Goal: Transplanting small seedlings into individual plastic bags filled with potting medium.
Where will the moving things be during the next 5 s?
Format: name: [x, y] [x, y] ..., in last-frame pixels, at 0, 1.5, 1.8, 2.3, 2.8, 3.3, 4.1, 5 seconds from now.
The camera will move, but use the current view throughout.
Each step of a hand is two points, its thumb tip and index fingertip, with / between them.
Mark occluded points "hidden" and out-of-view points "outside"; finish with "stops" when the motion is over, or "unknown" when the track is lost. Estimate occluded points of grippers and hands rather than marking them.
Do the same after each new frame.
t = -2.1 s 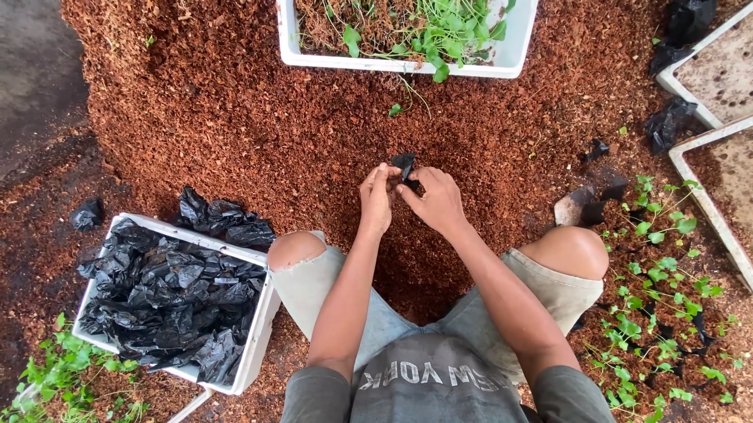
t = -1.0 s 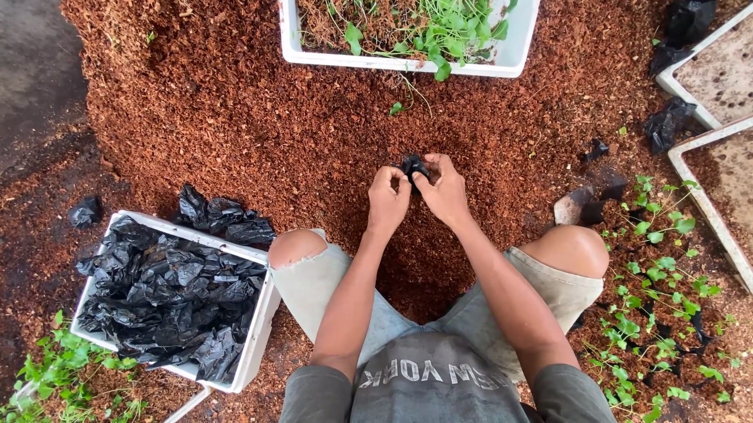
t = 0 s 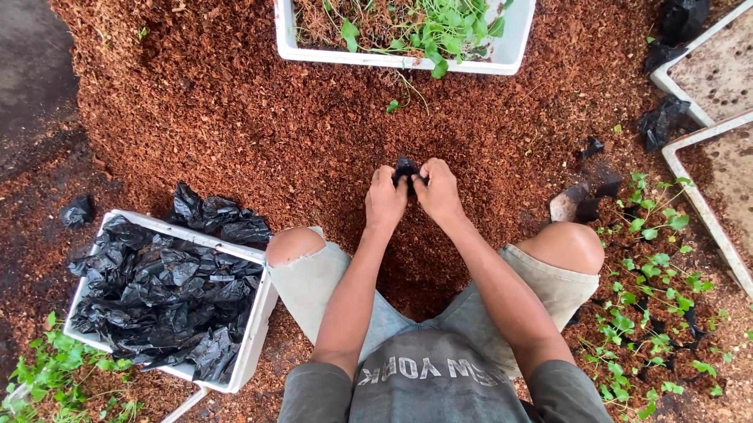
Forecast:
small black plastic planting bag: [406, 172] [410, 168] [413, 180] [390, 186] [373, 193] [357, 200] [365, 163] [347, 153]
left hand: [403, 179]/[395, 176] [407, 177]/[408, 176] [400, 184]/[403, 176] [380, 197]/[382, 197] [376, 196]/[387, 185] [372, 211]/[379, 215] [353, 177]/[350, 157] [337, 159]/[333, 143]
right hand: [417, 178]/[424, 177] [423, 192]/[424, 199] [418, 191]/[412, 190] [432, 167]/[445, 153] [193, 100]/[178, 64] [295, 138]/[306, 123] [422, 162]/[419, 148] [382, 178]/[376, 161]

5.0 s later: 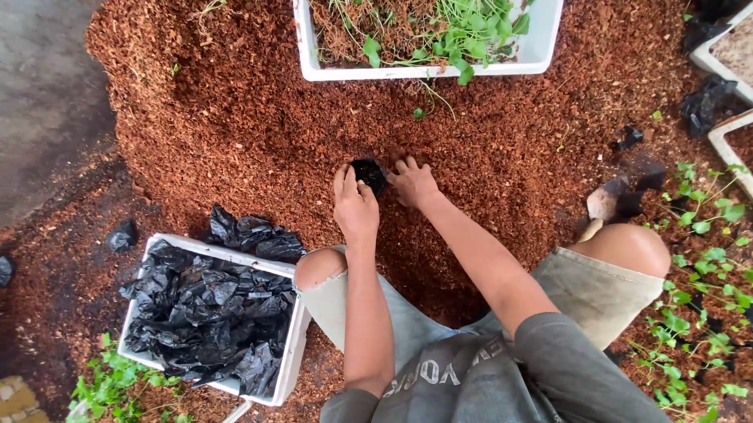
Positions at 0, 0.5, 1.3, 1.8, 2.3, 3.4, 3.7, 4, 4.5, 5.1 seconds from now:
small black plastic planting bag: [368, 177] [409, 183] [428, 194] [429, 202] [434, 197] stops
left hand: [359, 184]/[353, 168] [397, 193]/[393, 170] [417, 205]/[415, 179] [427, 210]/[428, 185] [424, 213]/[424, 188] [423, 206]/[424, 182] [422, 204]/[423, 181] [425, 196]/[415, 181] [421, 200]/[414, 179] [413, 189]/[416, 180]
right hand: [403, 195]/[395, 177] [454, 146]/[460, 146] [459, 190]/[464, 174] [440, 187]/[435, 178] [444, 218]/[441, 215] [451, 192]/[442, 180] [444, 218]/[433, 201] [451, 203]/[448, 199] [450, 186]/[450, 178] [439, 209]/[427, 201]

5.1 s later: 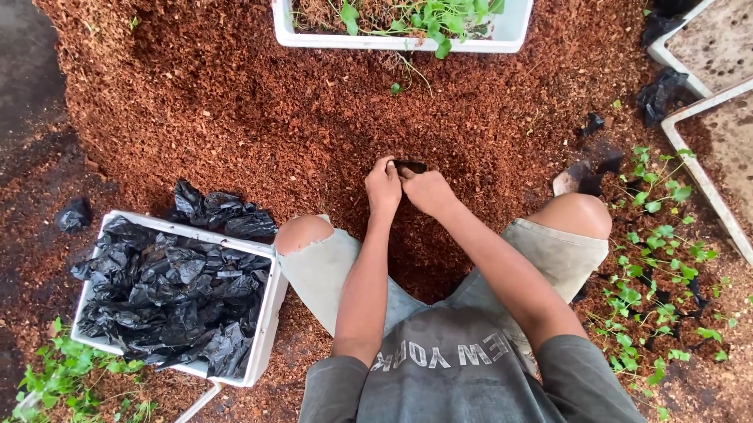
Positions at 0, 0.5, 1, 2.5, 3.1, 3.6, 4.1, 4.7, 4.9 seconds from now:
small green seedling with roots: [409, 75] [409, 75] [409, 75] [389, 73] [404, 153] [411, 149] [408, 168] [430, 136] [434, 143]
left hand: [391, 165]/[394, 156] [388, 167]/[386, 158] [391, 162]/[395, 157] [390, 155]/[383, 141] [389, 151]/[392, 148] [408, 160]/[406, 153] [416, 171]/[415, 163] [402, 182]/[405, 162] [400, 187]/[401, 179]
right hand: [416, 188]/[404, 180] [427, 180]/[417, 177] [423, 187]/[410, 171] [398, 83]/[396, 78] [437, 138]/[420, 143] [431, 159]/[417, 151] [427, 164]/[423, 155] [434, 155]/[432, 152] [433, 158]/[432, 156]

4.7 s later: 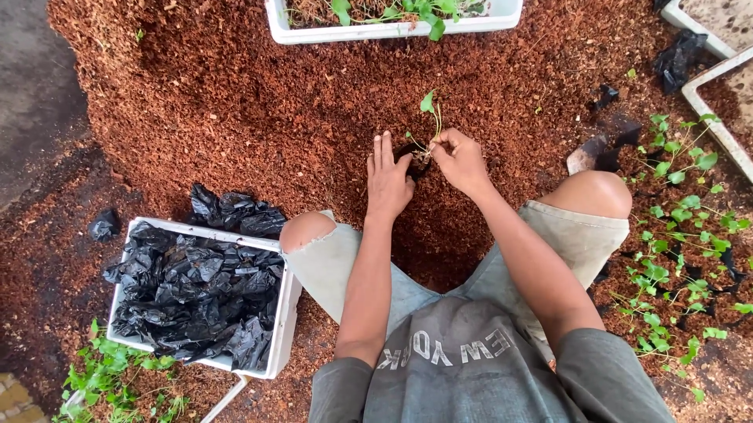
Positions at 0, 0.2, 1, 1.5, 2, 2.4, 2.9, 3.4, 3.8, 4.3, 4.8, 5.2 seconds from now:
small green seedling with roots: [429, 130] [434, 137] [417, 141] [405, 159] [404, 159] [401, 157] [400, 153] [390, 153] [391, 155] [397, 153] stops
left hand: [405, 178]/[407, 158] [404, 183]/[405, 175] [411, 163]/[412, 157] [408, 170]/[411, 152] [416, 167]/[413, 156] [413, 164]/[416, 159] [412, 162]/[411, 158] [405, 161]/[402, 156] [405, 163]/[403, 159] [404, 165]/[405, 160] stops
right hand: [435, 149]/[433, 146] [435, 152]/[433, 150] [422, 162]/[420, 156] [422, 164]/[417, 157] [423, 163]/[419, 157] [427, 169]/[413, 159] [431, 201]/[434, 173] [426, 160]/[421, 153] [419, 187]/[413, 174] [415, 154]/[414, 136] [435, 153]/[433, 143] [436, 177]/[433, 167]

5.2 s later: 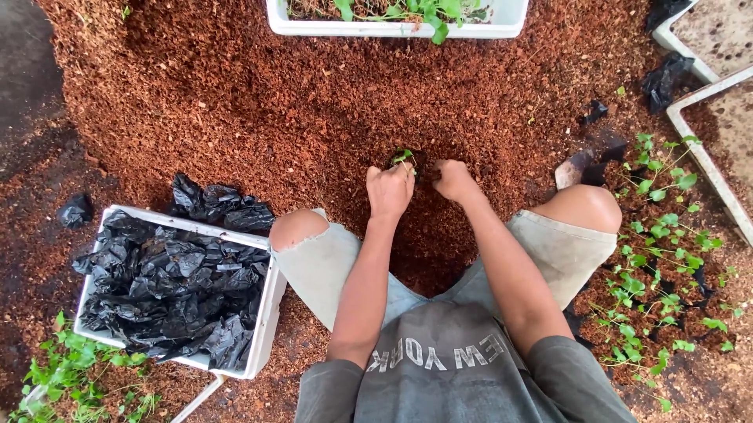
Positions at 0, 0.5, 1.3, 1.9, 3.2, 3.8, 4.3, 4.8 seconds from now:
small green seedling with roots: [405, 159] [410, 169] [389, 145] [383, 140] [401, 152] [407, 164] [411, 168] [422, 185]
left hand: [409, 168]/[408, 166] [412, 172]/[411, 180] [402, 160]/[400, 157] [401, 155]/[398, 154] [408, 162]/[405, 158] [411, 161]/[409, 159] [409, 166]/[410, 153] [412, 176]/[415, 174]
right hand: [437, 180]/[434, 170] [406, 155]/[401, 155] [426, 198]/[431, 182] [416, 160]/[419, 153] [419, 166]/[416, 155] [423, 198]/[424, 182] [421, 152]/[418, 134] [406, 148]/[398, 149]

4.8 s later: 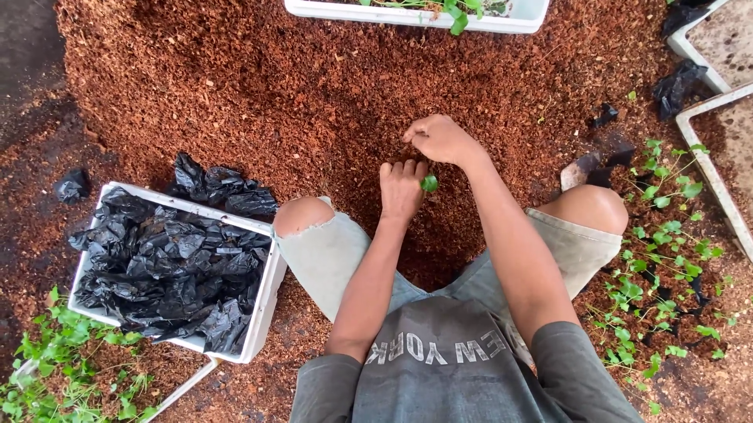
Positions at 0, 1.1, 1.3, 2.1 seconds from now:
small green seedling with roots: [427, 181] [401, 143] [395, 143] [396, 148]
left hand: [418, 171]/[421, 170] [406, 160]/[405, 147] [401, 166]/[401, 148] [403, 162]/[400, 150]
right hand: [416, 142]/[406, 143] [439, 159]/[431, 145] [426, 159]/[421, 149] [428, 160]/[437, 153]

